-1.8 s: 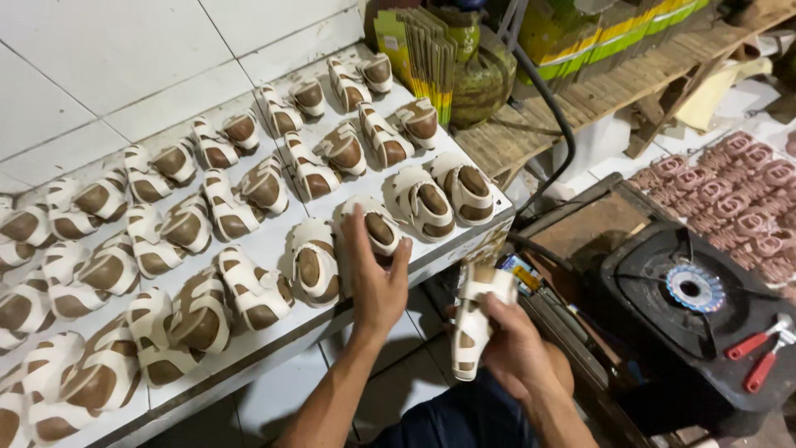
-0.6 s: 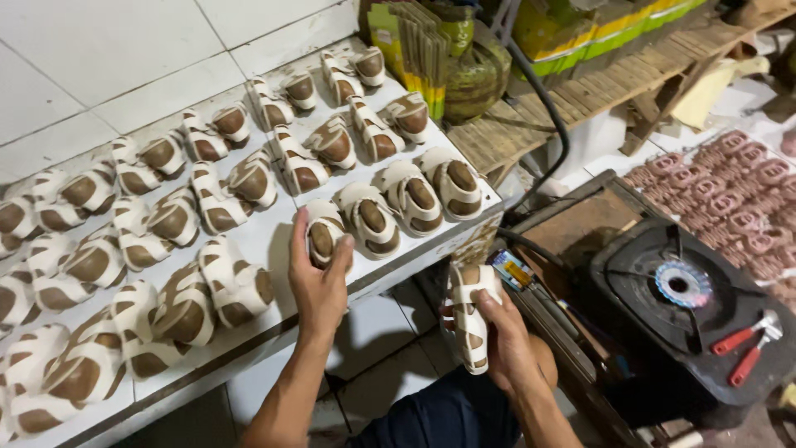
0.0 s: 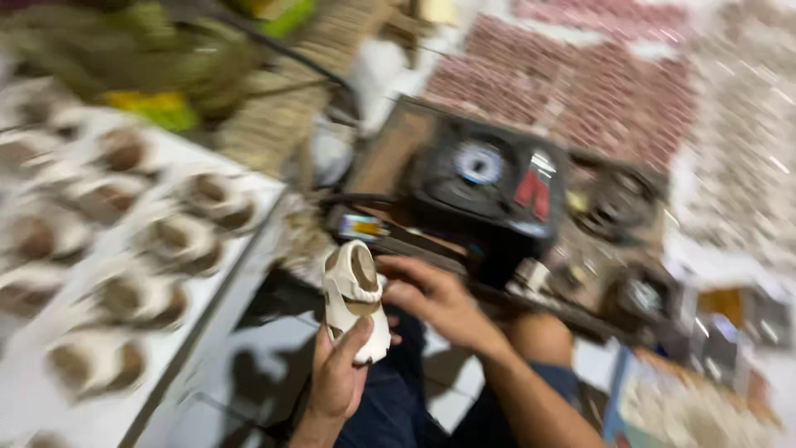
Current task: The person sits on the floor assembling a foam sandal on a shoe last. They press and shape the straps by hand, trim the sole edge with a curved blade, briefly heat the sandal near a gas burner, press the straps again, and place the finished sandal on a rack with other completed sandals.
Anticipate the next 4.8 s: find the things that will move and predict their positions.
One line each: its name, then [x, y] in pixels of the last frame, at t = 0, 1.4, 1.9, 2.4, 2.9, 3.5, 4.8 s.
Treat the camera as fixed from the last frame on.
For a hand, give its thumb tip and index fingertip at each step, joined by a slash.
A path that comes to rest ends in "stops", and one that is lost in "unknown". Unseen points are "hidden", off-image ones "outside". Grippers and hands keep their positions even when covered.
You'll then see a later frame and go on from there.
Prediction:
white strap sandal on a brown last: [356, 301] [606, 437] [603, 446] [575, 338] [516, 208] [520, 204] [567, 228]
white foam sole: hidden hidden hidden hidden [348, 261] [356, 300] [468, 130]
left hand: [363, 318]/[368, 290] [621, 409]/[659, 444] [595, 411]/[641, 443] [547, 339]/[571, 321] [364, 263]/[364, 237] [362, 285]/[353, 292] [482, 117]/[473, 104]

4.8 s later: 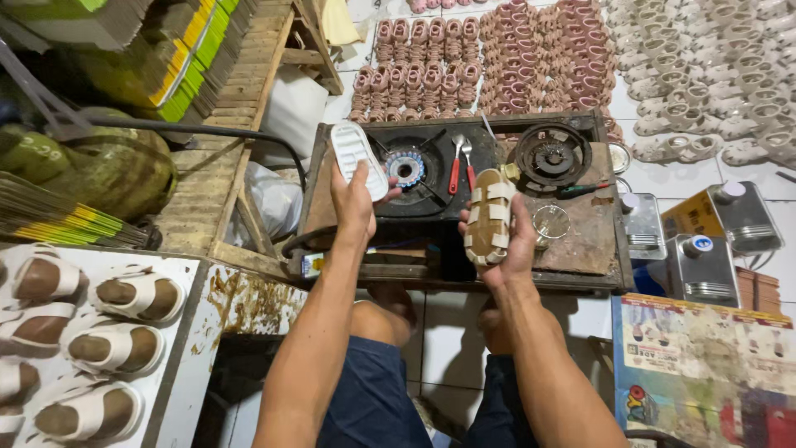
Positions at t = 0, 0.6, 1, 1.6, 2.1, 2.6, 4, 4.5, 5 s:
white strap sandal on a brown last: [490, 217] [462, 213] [361, 131] [347, 133] [391, 181] [462, 344] [397, 387] [376, 440] [371, 446]
white foam sole: [358, 159] [373, 155] [425, 272] [381, 278] [379, 281] [390, 337] [373, 355] [356, 393] [351, 401]
left hand: [362, 145]/[356, 132] [388, 168]/[346, 117] [414, 293]/[409, 275] [357, 260]/[387, 247] [338, 262]/[382, 246] [349, 315]/[378, 279] [348, 370]/[379, 330] [321, 418]/[360, 375] [319, 427]/[358, 382]
right hand: [521, 194]/[483, 189] [468, 185]/[456, 187] [344, 130]/[360, 115] [329, 135]/[346, 114] [381, 166]/[383, 153] [459, 345]/[453, 312] [380, 420]/[416, 364] outside/[396, 416] outside/[389, 425]

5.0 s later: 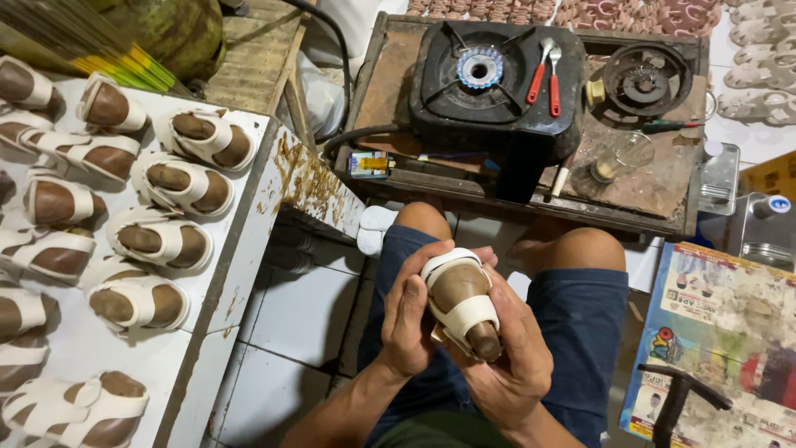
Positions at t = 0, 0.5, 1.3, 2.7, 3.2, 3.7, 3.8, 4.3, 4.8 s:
white strap sandal on a brown last: [463, 305] [462, 304] [496, 321] [486, 427] [483, 435] [485, 443] [484, 445] [477, 339] [506, 237]
white foam sole: [445, 261] [442, 263] [467, 287] [483, 372] [480, 378] [486, 395] [486, 401] [511, 333] [507, 252]
left hand: [412, 279]/[452, 247] [409, 280]/[447, 251] [410, 279]/[445, 243] [456, 380]/[483, 380] [452, 384]/[481, 390] [474, 435]/[487, 406] outside/[489, 405] [473, 313]/[485, 269] [513, 267]/[512, 203]
right hand: [435, 334]/[491, 285] [439, 331]/[488, 282] [475, 351]/[521, 296] [490, 425]/[510, 383] [485, 427]/[503, 385] [486, 443]/[519, 389] [485, 443]/[522, 376] [482, 413]/[480, 348] [518, 286]/[550, 247]

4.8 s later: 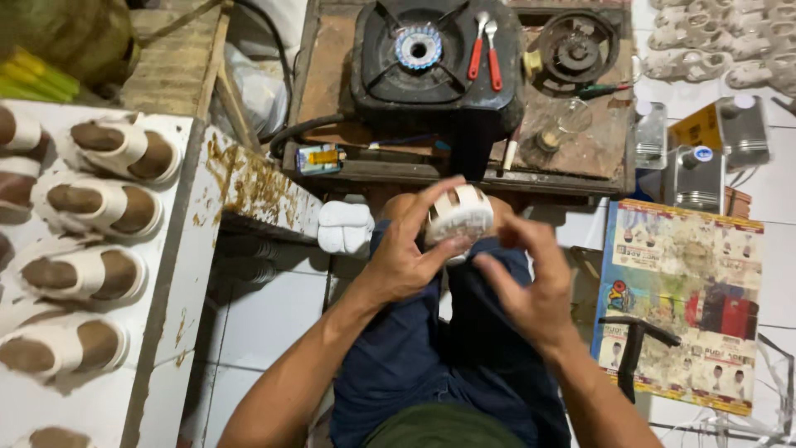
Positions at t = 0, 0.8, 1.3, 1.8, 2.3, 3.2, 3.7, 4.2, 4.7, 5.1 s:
white strap sandal on a brown last: [458, 214] [468, 214] [437, 283] [444, 311] [452, 317] [487, 342] [461, 302] [454, 300] [455, 300] [461, 301]
white foam sole: [460, 229] [468, 226] [466, 275] [471, 299] [476, 301] [489, 309] [484, 298] stops
dark cobbler's hammer: [636, 336] [636, 336] [636, 336] [636, 336] [636, 336] [635, 336] [581, 297] [548, 287] [554, 320] [563, 336]
left hand: [468, 242]/[459, 179] [481, 230]/[472, 192] [412, 249]/[438, 220] [438, 302]/[452, 250] [456, 325]/[463, 268] [524, 385]/[481, 310] [449, 277]/[464, 248] [446, 276]/[462, 251] [446, 273]/[463, 249] [441, 265]/[458, 246]
right hand: [476, 261]/[500, 218] [504, 232]/[501, 237] [457, 323]/[465, 265] [477, 294]/[470, 259] [487, 300]/[482, 276] [612, 339]/[642, 307] [560, 281]/[530, 270] [505, 291]/[491, 280] [515, 323]/[497, 311] [531, 336]/[506, 323]

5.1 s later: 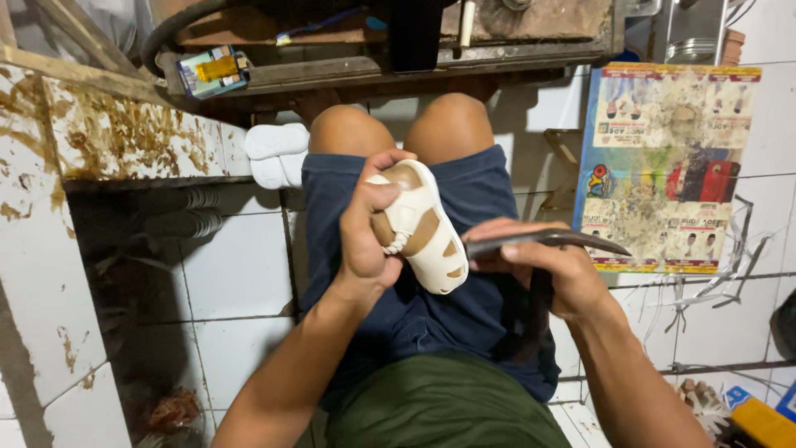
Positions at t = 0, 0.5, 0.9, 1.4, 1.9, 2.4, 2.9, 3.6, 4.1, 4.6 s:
white strap sandal on a brown last: [420, 228] [426, 210] [431, 277] [434, 233] [418, 231] [424, 222] [422, 217] [419, 216] [417, 214] [421, 222]
white foam sole: [448, 224] [444, 187] [463, 263] [461, 228] [452, 223] [458, 214] [457, 212] [452, 209] [451, 208] [455, 215]
dark cobbler's hammer: [545, 249] [565, 267] [554, 221] [536, 147] [532, 154] [547, 213] [549, 236] [545, 240] [539, 223] [538, 207]
left hand: [387, 190]/[407, 158] [352, 187]/[375, 161] [450, 290]/[452, 236] [450, 252]/[438, 207] [422, 194]/[436, 186] [412, 174]/[430, 173] [404, 166]/[435, 173] [416, 177]/[423, 167] [412, 178]/[425, 165] [425, 190]/[432, 175]
right hand: [507, 254]/[477, 241] [544, 244]/[508, 213] [525, 217]/[480, 212] [496, 195]/[466, 187] [497, 185]/[467, 178] [495, 231]/[476, 214] [510, 240]/[484, 225] [485, 246]/[470, 227] [490, 234]/[470, 217] [503, 215]/[476, 201]

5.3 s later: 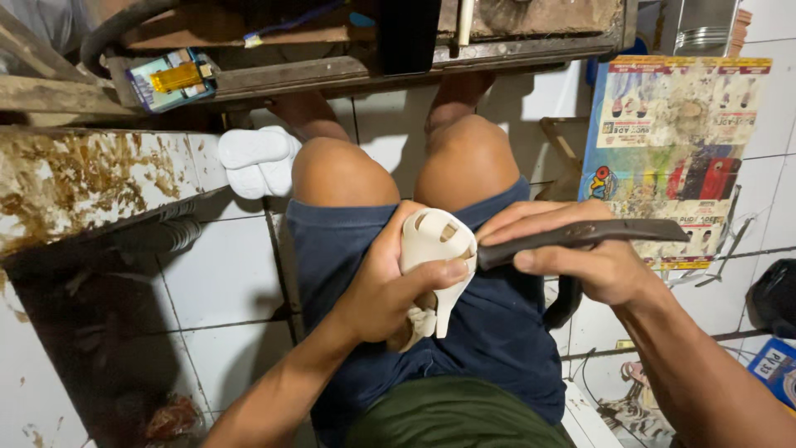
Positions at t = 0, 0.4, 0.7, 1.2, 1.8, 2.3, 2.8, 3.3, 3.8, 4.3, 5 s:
white strap sandal on a brown last: [434, 268] [445, 266] [455, 266] [415, 263] [374, 198] [365, 260] [388, 310] outside [485, 432] [425, 261] [423, 263]
white foam sole: [470, 251] [479, 254] [482, 263] [443, 213] [413, 153] [419, 215] [455, 262] [525, 429] [572, 394] [458, 249] [453, 251]
dark cobbler's hammer: [575, 236] [582, 223] [595, 227] [625, 218] [597, 320] [637, 396] [644, 392] [731, 435] [701, 400] [581, 292] [559, 264]
left hand: [457, 270]/[446, 237] [473, 281]/[455, 246] [480, 287]/[459, 250] [391, 275]/[356, 185] [390, 202]/[280, 122] [379, 267]/[231, 174] [433, 347]/[189, 196] [525, 409]/outside [550, 440]/[443, 415] [404, 245]/[404, 186] [418, 251]/[424, 187]
right hand: [528, 263]/[494, 243] [535, 257]/[498, 237] [534, 262]/[501, 243] [588, 225]/[534, 209] [580, 312]/[520, 231] [567, 367]/[548, 290] [595, 391]/[556, 295] [631, 432]/[580, 359] [591, 387]/[554, 329] [526, 290]/[501, 266] [499, 272]/[476, 252]

